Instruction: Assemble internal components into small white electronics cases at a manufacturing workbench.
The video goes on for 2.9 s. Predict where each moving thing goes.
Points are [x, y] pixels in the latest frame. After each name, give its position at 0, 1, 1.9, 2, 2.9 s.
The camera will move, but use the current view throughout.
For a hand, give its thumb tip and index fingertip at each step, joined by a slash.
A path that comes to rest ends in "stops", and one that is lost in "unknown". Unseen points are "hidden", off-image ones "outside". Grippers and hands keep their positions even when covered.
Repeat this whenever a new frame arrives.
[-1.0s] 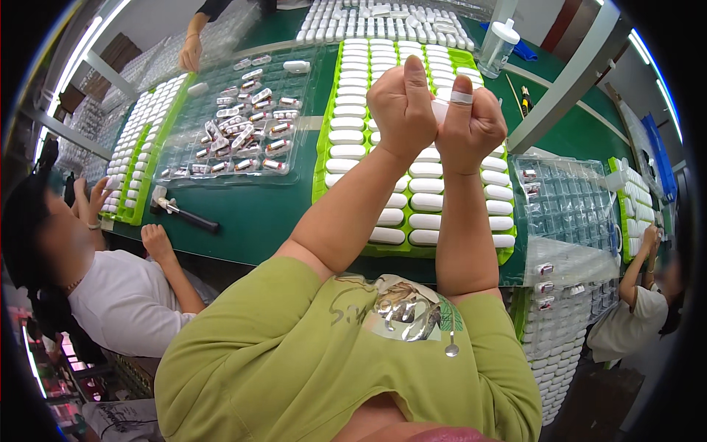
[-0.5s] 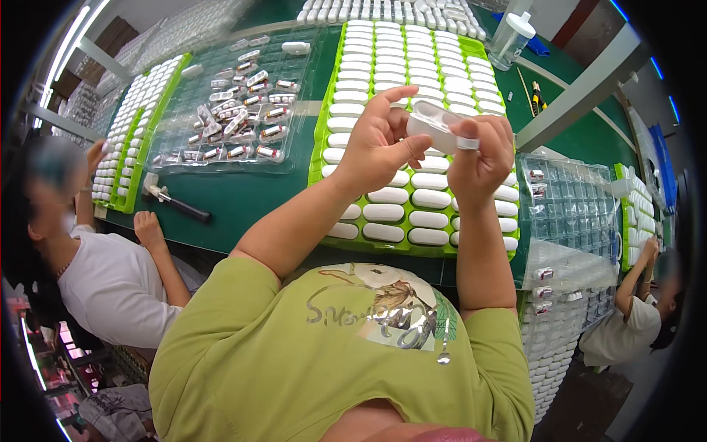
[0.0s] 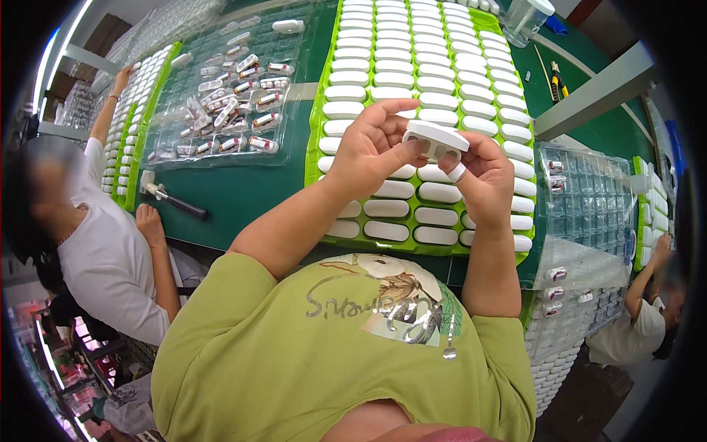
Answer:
white earbud charging case: [436, 141] [437, 143] [427, 146] [431, 145] [490, 29]
left hand: [420, 147]/[414, 100] [416, 140]/[419, 109] [414, 161]/[417, 120] [418, 163]/[421, 120] [418, 154]/[418, 132]
right hand: [444, 159]/[446, 136] [452, 161]/[458, 122] [438, 155]/[431, 143] [437, 157]/[430, 144] [500, 32]/[497, 25]

